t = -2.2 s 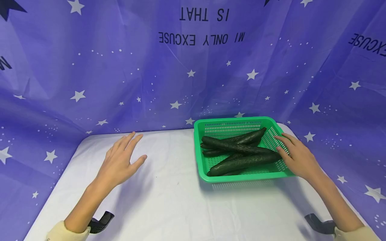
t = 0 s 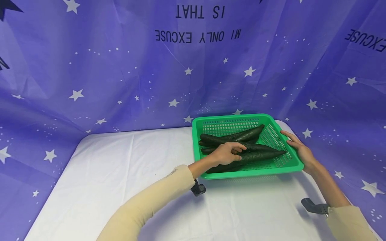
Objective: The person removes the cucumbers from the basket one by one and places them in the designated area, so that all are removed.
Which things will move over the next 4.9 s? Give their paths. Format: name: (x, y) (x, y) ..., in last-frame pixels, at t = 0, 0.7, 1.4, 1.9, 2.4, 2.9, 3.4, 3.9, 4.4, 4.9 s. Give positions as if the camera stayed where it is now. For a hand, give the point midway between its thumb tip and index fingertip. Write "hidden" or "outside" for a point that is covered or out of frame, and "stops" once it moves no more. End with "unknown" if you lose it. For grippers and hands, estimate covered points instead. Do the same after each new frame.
dark green cucumber: (247, 157) (246, 156) (245, 148) (225, 132) (184, 133) (161, 149) (161, 163) (164, 168) stops
left hand: (244, 154) (248, 158) (246, 147) (225, 132) (185, 129) (162, 143) (160, 155) (162, 160) stops

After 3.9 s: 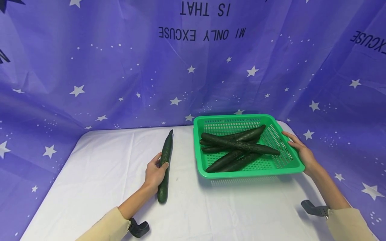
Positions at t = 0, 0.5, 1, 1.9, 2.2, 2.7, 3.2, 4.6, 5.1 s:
dark green cucumber: (239, 145) (239, 145) (239, 145) (239, 145) (239, 145) (239, 145) (239, 145) (240, 144) (247, 132)
left hand: (163, 158) (163, 159) (164, 160) (167, 144) (182, 133) (217, 133) (242, 137) (244, 144) (248, 131)

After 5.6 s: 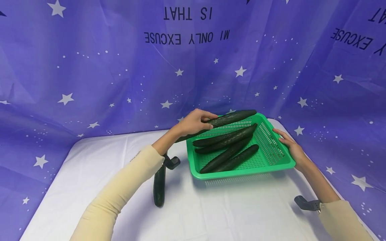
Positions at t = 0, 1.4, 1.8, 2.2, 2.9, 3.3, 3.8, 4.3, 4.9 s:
dark green cucumber: (214, 123) (145, 160) (144, 169) (146, 172) stops
left hand: (215, 123) (148, 150) (146, 158) (147, 160) (147, 158) (151, 142) (206, 144) (238, 154) (238, 161)

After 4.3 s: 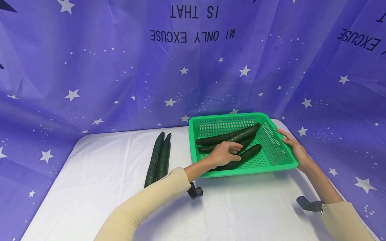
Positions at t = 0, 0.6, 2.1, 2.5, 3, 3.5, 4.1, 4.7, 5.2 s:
short dark green cucumber: (241, 159) (241, 158) (241, 160) (242, 149) (223, 138) (173, 142) (142, 157) (140, 168) (142, 171)
left hand: (241, 154) (241, 160) (243, 161) (243, 152) (223, 138) (174, 140) (143, 152) (140, 164) (142, 165)

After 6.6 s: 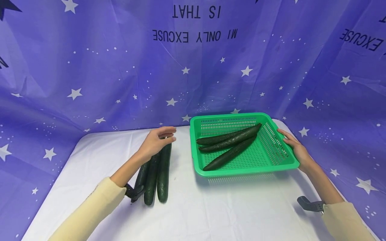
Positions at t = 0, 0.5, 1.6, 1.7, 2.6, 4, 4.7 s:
long dark green cucumber: (234, 140) (234, 140) (234, 140) (235, 140) (236, 142) (228, 113) (169, 130)
left hand: (175, 134) (218, 125) (249, 131) (248, 133) (249, 137) (239, 100) (182, 110)

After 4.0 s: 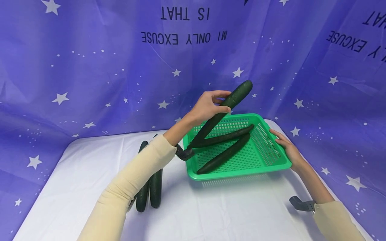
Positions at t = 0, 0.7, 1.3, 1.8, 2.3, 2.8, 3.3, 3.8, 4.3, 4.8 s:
long dark green cucumber: (219, 115) (160, 133) (125, 162) (121, 175) stops
left hand: (231, 102) (173, 112) (133, 138) (127, 155) (130, 155) (128, 154) (133, 137) (183, 122) (222, 124) (236, 136)

